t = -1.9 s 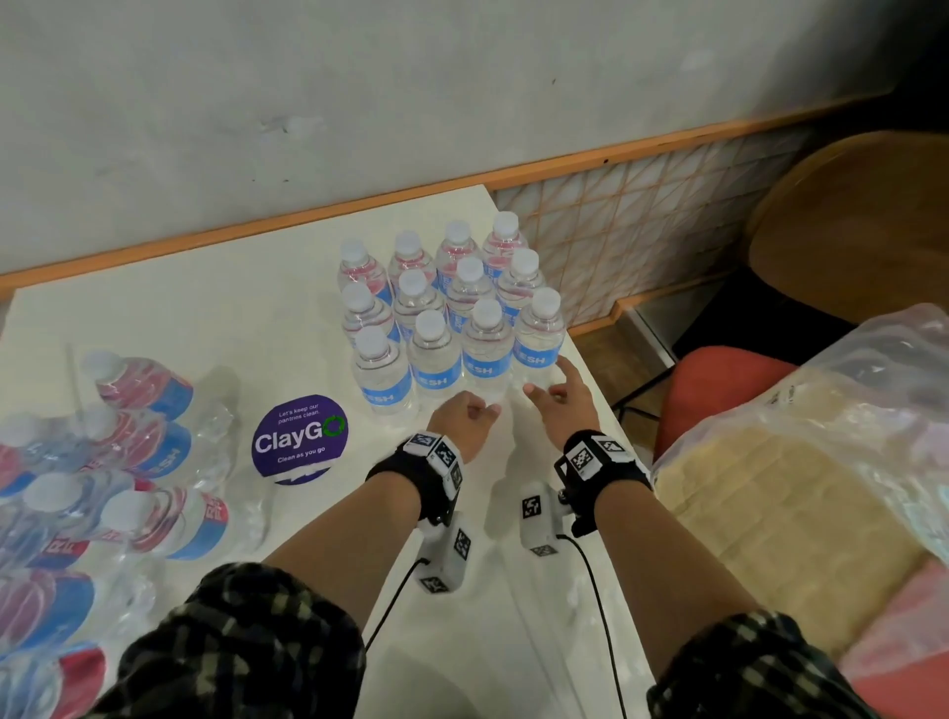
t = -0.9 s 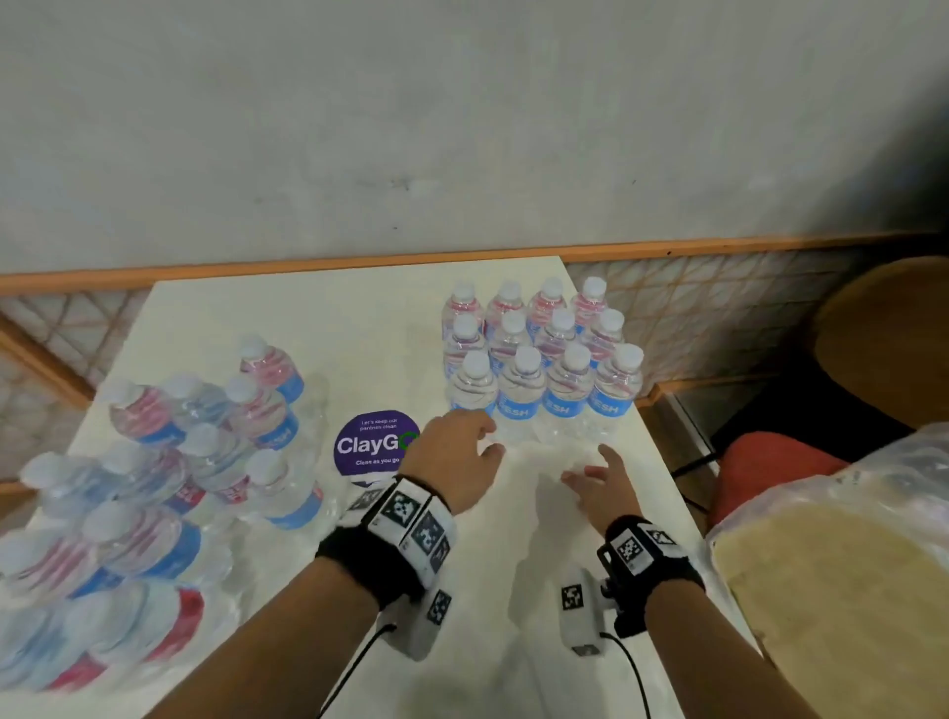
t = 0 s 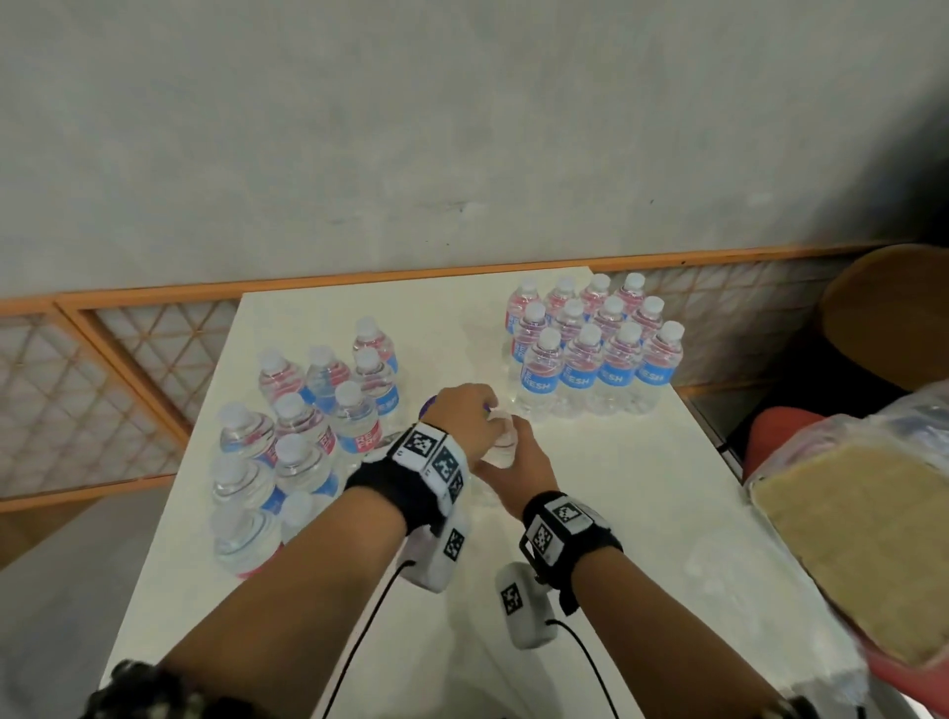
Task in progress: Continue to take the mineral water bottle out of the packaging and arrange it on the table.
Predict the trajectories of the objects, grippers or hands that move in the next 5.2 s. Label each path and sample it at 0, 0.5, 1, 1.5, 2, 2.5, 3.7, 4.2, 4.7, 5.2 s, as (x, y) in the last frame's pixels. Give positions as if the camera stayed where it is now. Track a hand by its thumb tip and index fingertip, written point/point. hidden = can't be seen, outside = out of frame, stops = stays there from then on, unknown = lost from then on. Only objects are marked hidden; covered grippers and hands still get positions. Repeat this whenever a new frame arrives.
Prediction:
small water bottle: (500, 442) (571, 436) (577, 428) (599, 415) (598, 417) (594, 416) (594, 403) stops
small water bottle: (357, 426) (371, 438) (542, 442) (568, 422) (561, 410) (551, 405) (548, 406) (547, 404) (549, 405) (555, 402)
left hand: (499, 416)/(491, 408) (368, 404)/(356, 397) (551, 415)/(546, 405) (581, 392)/(565, 375) (583, 416)/(548, 383) (566, 429)/(532, 405) (553, 434)/(533, 412) (552, 434)/(533, 412) (541, 440)/(526, 414) (392, 354)/(372, 330)
right hand: (471, 461)/(495, 422) (552, 437)/(583, 406) (555, 427)/(585, 404) (580, 422)/(602, 388) (585, 446)/(608, 411) (567, 441)/(593, 418) (584, 438)/(603, 426) (583, 436)/(602, 424) (585, 434)/(603, 419) (588, 459)/(605, 435)

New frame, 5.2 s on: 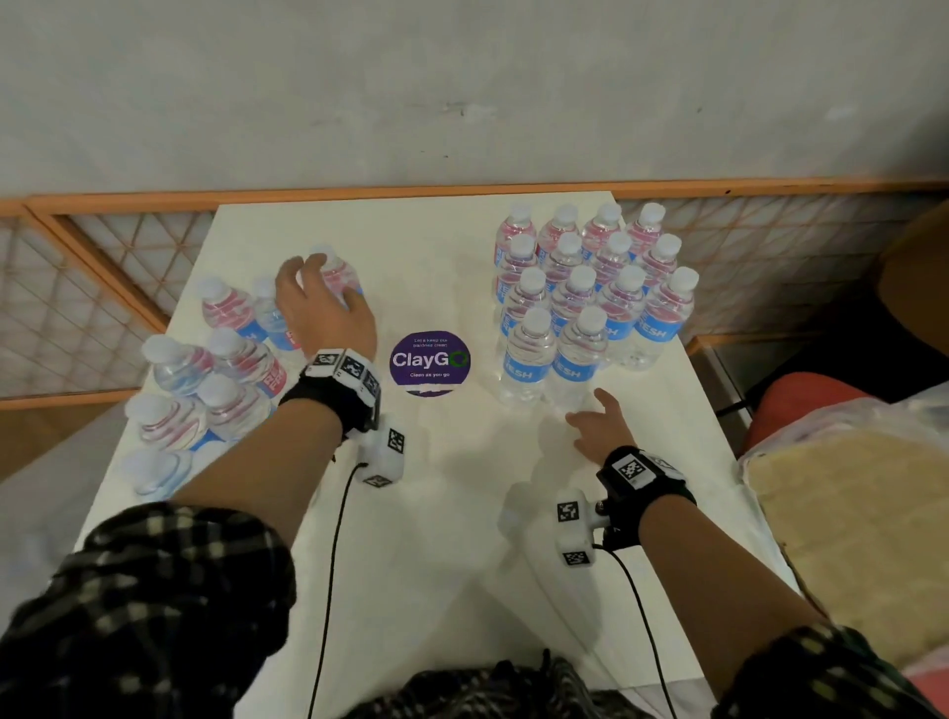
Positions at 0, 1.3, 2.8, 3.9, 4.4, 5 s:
small water bottle: hidden (577, 430) (635, 368) (627, 354) stops
small water bottle: (340, 276) (340, 276) (441, 343) (431, 346) (455, 397) (623, 441)
left hand: (344, 289)/(323, 259) (515, 342)/(491, 366) (458, 301)/(445, 288) (439, 316)/(417, 299) (462, 377)/(459, 360) (630, 453)/(625, 406)
right hand: (567, 417)/(592, 391) (537, 465)/(557, 440) (591, 402)/(640, 391) (596, 396)/(637, 380) (576, 450)/(592, 438) (581, 476)/(603, 437)

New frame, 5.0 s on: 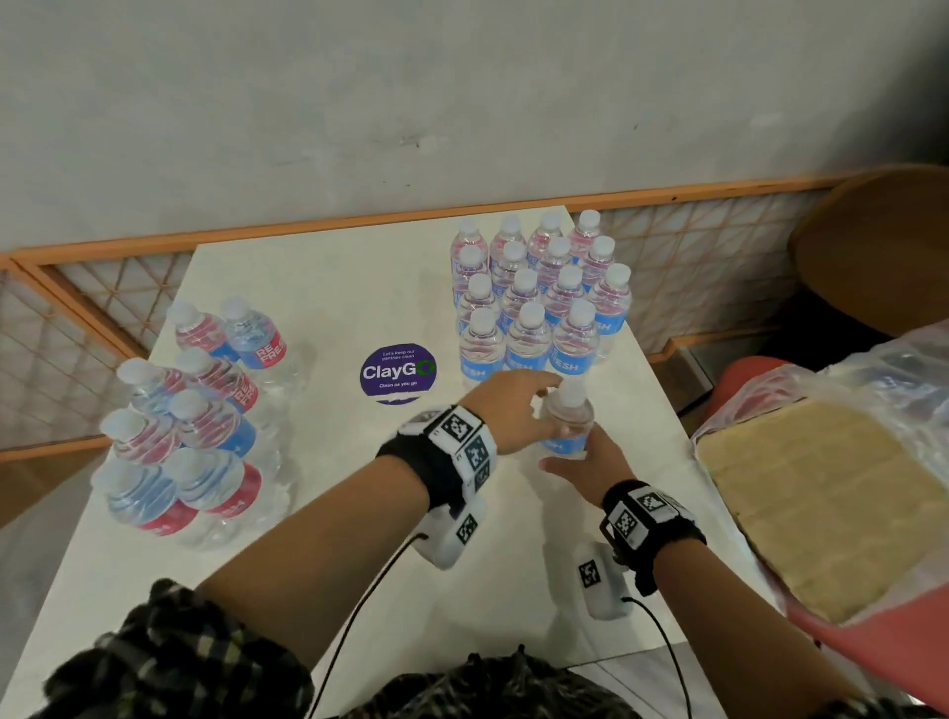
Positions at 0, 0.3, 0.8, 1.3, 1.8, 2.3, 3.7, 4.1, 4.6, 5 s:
small water bottle: (566, 421) (631, 387) (619, 350) stops
small water bottle: (258, 341) (258, 341) (258, 341) (258, 341) (264, 338) (352, 395) (541, 411) (542, 395) stops
small water bottle: (203, 334) (203, 334) (203, 334) (203, 334) (203, 334) (203, 334) (228, 343) (393, 373) (487, 397) (490, 396)
left hand: (570, 430)/(567, 390) (516, 490)/(517, 442) (489, 380)/(434, 345) (418, 365)/(411, 336) (264, 320)/(247, 315) (376, 371)/(353, 353) (202, 326)/(201, 303) (384, 323)/(386, 327) (505, 362)/(491, 344) (491, 428)/(478, 392)
right hand: (540, 463)/(560, 426) (600, 423)/(637, 394) (599, 391)/(628, 364) (602, 398)/(633, 379) (586, 418)/(609, 402) (476, 458)/(484, 431) (513, 443)/(539, 397) (513, 430)/(539, 384) (520, 443)/(548, 402) (523, 433)/(554, 401)

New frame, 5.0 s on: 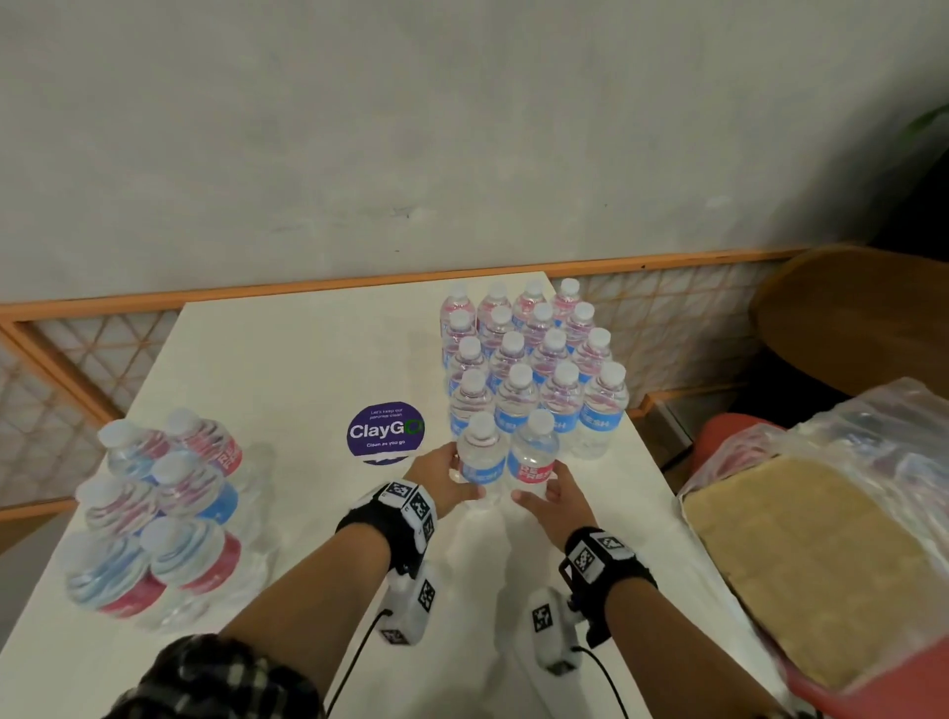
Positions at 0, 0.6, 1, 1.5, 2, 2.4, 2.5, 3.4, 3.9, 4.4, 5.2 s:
small water bottle: (209, 443) (209, 443) (209, 443) (209, 443) (209, 443) (209, 443) (209, 443) (321, 477) (378, 495) (519, 504) (599, 486)
small water bottle: (200, 489) (200, 489) (200, 489) (200, 489) (200, 489) (200, 489) (200, 489) (200, 489) (200, 489) (200, 489) (215, 508)
left hand: (482, 490)/(468, 452) (495, 483)/(473, 444) (488, 486)/(460, 462) (482, 492)/(465, 464) (485, 497)/(473, 470) (484, 493)/(469, 461) (485, 494)/(470, 463) (225, 439)/(218, 449) (384, 459)/(355, 447) (486, 457)/(459, 458) (213, 469)/(211, 463)
right hand: (514, 494)/(543, 460) (498, 486)/(535, 460) (491, 489)/(531, 451) (496, 502)/(527, 464) (519, 498)/(542, 460) (515, 493)/(542, 458) (517, 491)/(542, 456) (524, 507)/(543, 488) (477, 551)/(481, 528) (494, 542)/(514, 490) (552, 504)/(603, 490)

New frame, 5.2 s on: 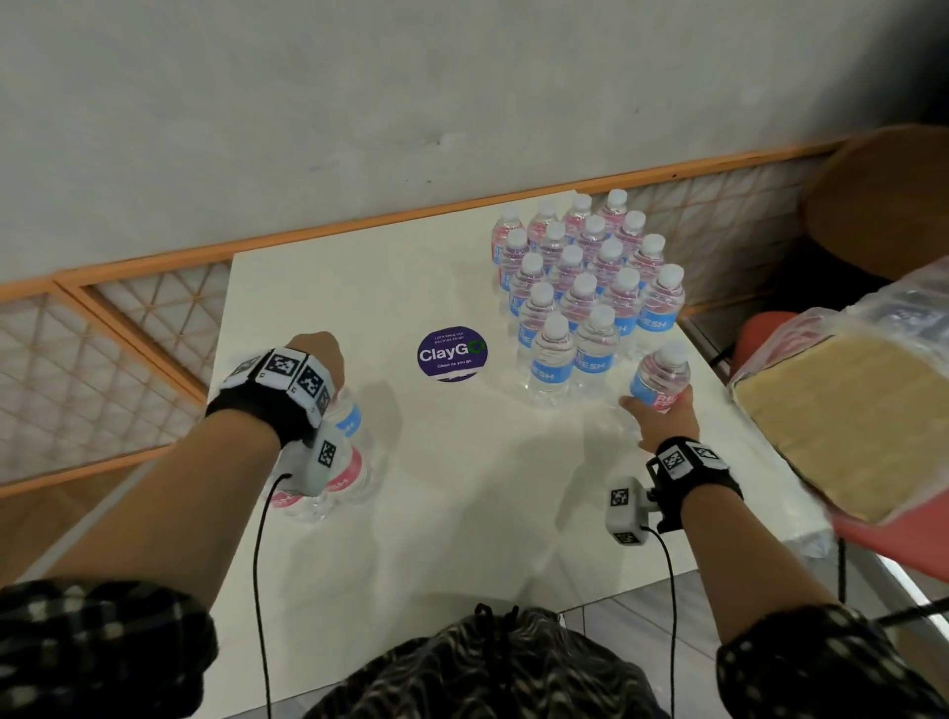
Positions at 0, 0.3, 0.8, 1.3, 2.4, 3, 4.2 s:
small water bottle: (658, 379) (657, 380) (683, 379) (688, 364) (669, 341) (681, 341) (673, 339)
small water bottle: (342, 415) (420, 413) (611, 414) (652, 363) (649, 353) stops
left hand: (328, 387)/(331, 379) (413, 385)/(413, 374) (627, 379)/(627, 364) (669, 329)/(664, 314) (658, 317)/(661, 308) (662, 318)/(663, 309) (650, 308)/(644, 305)
right hand: (617, 398)/(660, 384) (616, 399)/(659, 384) (648, 401)/(680, 377) (670, 399)/(693, 366) (649, 368)/(677, 350) (665, 362)/(691, 338) (661, 370)/(679, 356)

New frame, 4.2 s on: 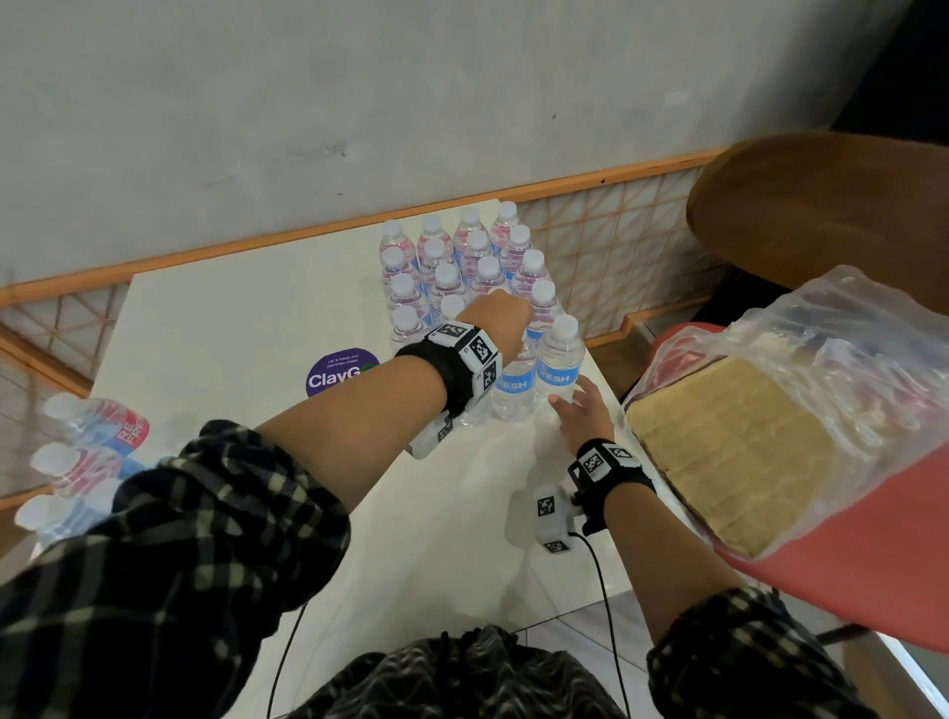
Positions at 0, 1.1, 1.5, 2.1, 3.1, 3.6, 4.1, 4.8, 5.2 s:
small water bottle: (107, 424) (140, 424) (260, 434) (393, 443) (475, 435) (487, 436) (488, 433) (482, 416) (481, 413)
small water bottle: (134, 517) (134, 517) (134, 517) (131, 524) (355, 485) (371, 471) (394, 460) (406, 443) (416, 439)
left hand: (512, 332)/(512, 329) (145, 419)/(125, 405) (283, 431)/(285, 411) (199, 509)/(233, 446) (398, 471)/(437, 456) (410, 454)/(396, 426) (421, 448)/(442, 399) (420, 423)/(433, 394) (425, 422)/(440, 386)
right hand: (549, 393)/(573, 376) (475, 447)/(506, 421) (357, 474)/(380, 437) (379, 456)/(417, 411) (450, 445)/(501, 402) (471, 468)/(514, 437) (475, 465)/(514, 433) (467, 448)/(509, 410) (472, 430)/(507, 393)

